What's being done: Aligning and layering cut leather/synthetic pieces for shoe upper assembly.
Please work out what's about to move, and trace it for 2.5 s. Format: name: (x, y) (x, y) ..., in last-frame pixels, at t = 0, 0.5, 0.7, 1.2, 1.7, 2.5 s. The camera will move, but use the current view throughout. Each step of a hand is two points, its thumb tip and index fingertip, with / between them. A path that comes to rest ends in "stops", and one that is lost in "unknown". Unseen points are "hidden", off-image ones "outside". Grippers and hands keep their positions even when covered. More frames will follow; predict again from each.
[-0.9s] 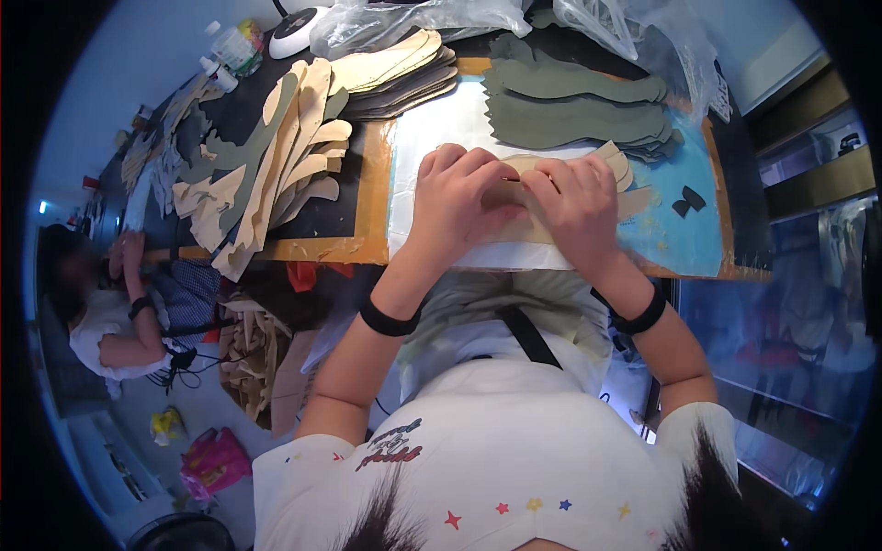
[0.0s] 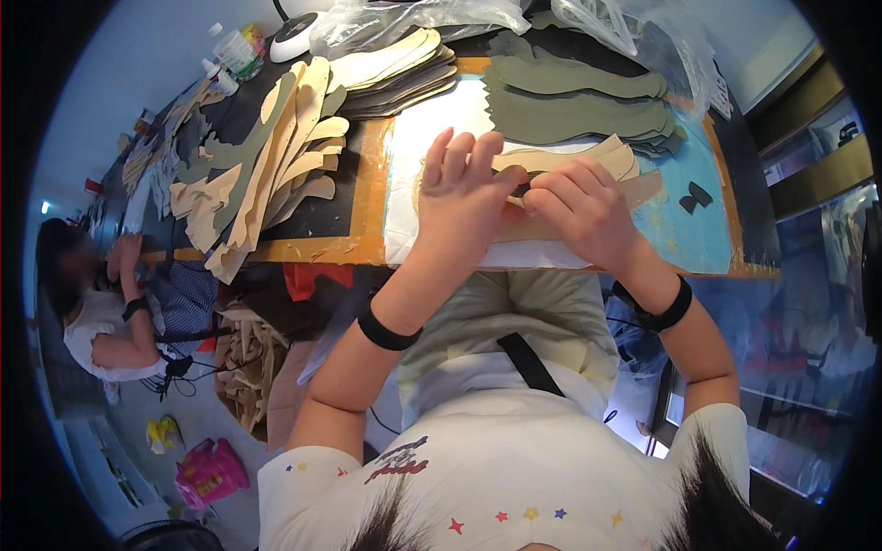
tan leather shoe upper piece: (524, 209) (537, 207) (540, 212) (540, 213) (542, 214) (536, 230)
left hand: (514, 198)/(519, 180) (527, 210)/(522, 185) (523, 214)/(521, 195) (504, 215)/(511, 201) (497, 223)/(510, 212) (496, 224)/(496, 208)
right hand: (539, 209)/(536, 200) (577, 210)/(579, 180) (579, 205)/(583, 183) (581, 205)/(587, 189) (574, 203)/(578, 188) (600, 238)/(595, 226)

